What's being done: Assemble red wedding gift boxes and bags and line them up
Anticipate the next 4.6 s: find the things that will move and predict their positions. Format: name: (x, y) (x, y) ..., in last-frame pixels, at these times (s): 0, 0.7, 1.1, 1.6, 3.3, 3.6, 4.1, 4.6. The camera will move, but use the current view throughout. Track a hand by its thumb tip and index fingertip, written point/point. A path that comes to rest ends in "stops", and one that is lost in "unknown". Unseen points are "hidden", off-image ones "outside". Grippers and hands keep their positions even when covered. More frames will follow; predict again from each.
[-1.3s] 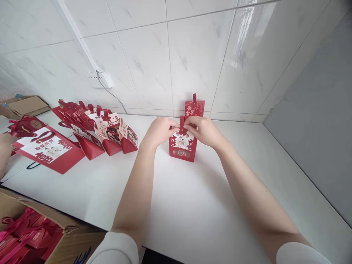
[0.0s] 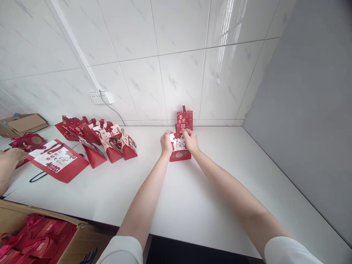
red triangular gift bag with white label: (180, 146) (181, 143) (182, 137) (182, 138) (178, 142) (179, 141) (175, 137) (188, 142)
left hand: (169, 133)/(173, 136) (172, 144)/(170, 141) (173, 142)/(177, 143) (173, 142)/(177, 141) (171, 147)/(172, 141) (172, 148)/(175, 147) (166, 143)/(172, 142) (187, 158)/(182, 138)
right hand: (184, 128)/(185, 137) (191, 139)/(186, 140) (191, 138)/(192, 142) (192, 137)/(191, 142) (188, 141)/(182, 140) (190, 142)/(187, 143) (188, 143)/(187, 146) (188, 141)/(182, 139)

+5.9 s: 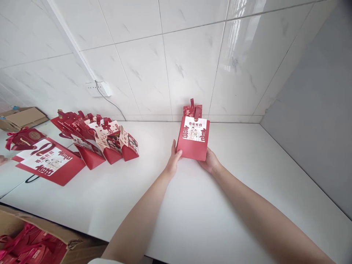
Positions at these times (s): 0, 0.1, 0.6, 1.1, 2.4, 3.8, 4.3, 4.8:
red triangular gift bag with white label: (193, 138) (194, 139) (187, 136) (185, 135) (192, 147) hidden (181, 153) (183, 152)
left hand: (181, 148)/(178, 139) (187, 153)/(185, 145) (178, 144)/(177, 139) (172, 143)/(183, 142) (180, 147)/(184, 144) unknown
right hand: (199, 143)/(194, 141) (204, 141)/(195, 141) (197, 145)/(195, 140) (197, 144)/(196, 140) (199, 143)/(190, 142) (180, 145)/(172, 133) (180, 146)/(174, 131) (177, 147)/(180, 134)

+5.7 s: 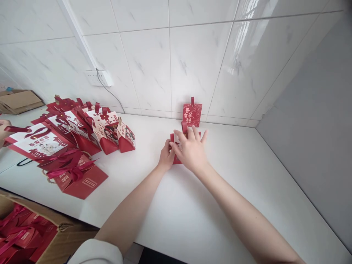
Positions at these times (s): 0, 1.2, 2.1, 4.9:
red triangular gift bag with white label: hidden (183, 148) (185, 140) (203, 143)
right hand: (174, 141)/(176, 132) (182, 134)/(180, 137) (194, 137)/(193, 129) unknown

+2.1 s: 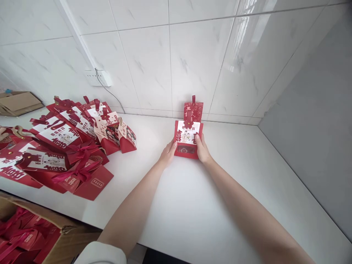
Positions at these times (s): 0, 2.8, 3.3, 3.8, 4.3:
red triangular gift bag with white label: (188, 139) (207, 142) outside hidden hidden
left hand: (177, 142)/(181, 137) (178, 142)/(190, 143) outside unknown

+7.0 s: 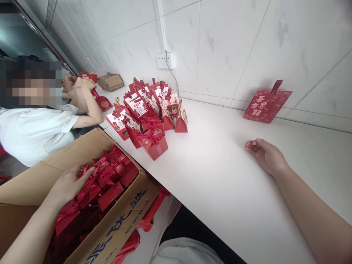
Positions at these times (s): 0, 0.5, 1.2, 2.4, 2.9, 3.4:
red gift box with ribbon bow: (155, 144) (176, 144) (238, 148) (233, 147) (241, 160) (239, 161)
left hand: (94, 168)/(90, 165) (165, 145)/(165, 130) (216, 129)/(213, 129) (232, 132)/(240, 129) (231, 138)/(237, 147) (238, 145)/(239, 149)
right hand: (256, 139)/(255, 144) (257, 137)/(255, 143) (270, 126)/(265, 139) (260, 129)/(258, 144) (264, 139)/(257, 149) (250, 147)/(246, 148)

